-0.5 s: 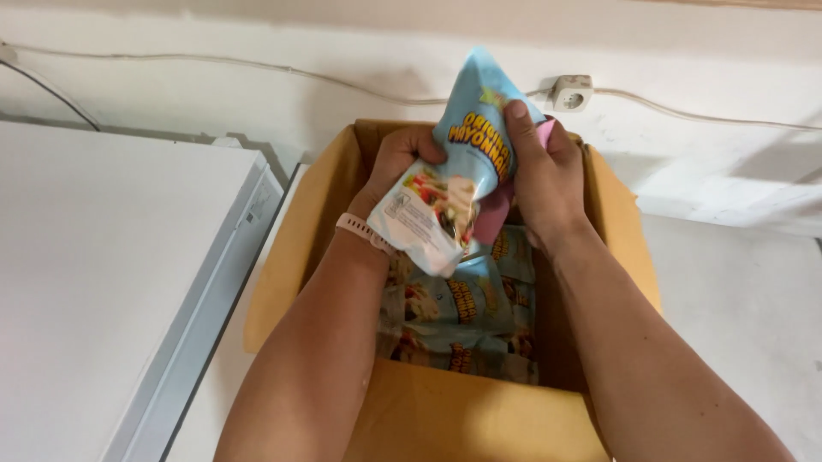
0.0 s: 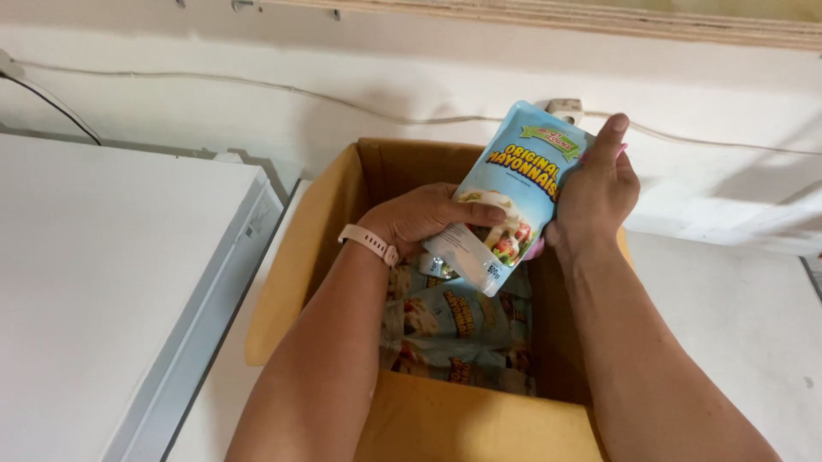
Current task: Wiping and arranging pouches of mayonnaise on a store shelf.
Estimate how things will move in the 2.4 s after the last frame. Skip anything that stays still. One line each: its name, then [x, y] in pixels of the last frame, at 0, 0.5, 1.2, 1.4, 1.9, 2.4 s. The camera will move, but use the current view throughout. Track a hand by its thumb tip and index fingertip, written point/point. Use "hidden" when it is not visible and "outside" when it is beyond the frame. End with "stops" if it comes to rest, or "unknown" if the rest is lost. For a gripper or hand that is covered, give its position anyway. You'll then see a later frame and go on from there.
light blue mayonnaise pouch: [510, 195] [500, 210] [494, 165] [472, 89] outside outside
pink cloth: [539, 244] [580, 157] [591, 160] [581, 86] outside outside
left hand: [503, 223]/[511, 221] [499, 255]/[515, 244] [510, 222]/[522, 194] [495, 145]/[501, 119] outside outside
right hand: [619, 110]/[579, 147] [559, 125]/[549, 164] [598, 113]/[576, 118] [584, 11]/[557, 41] outside outside

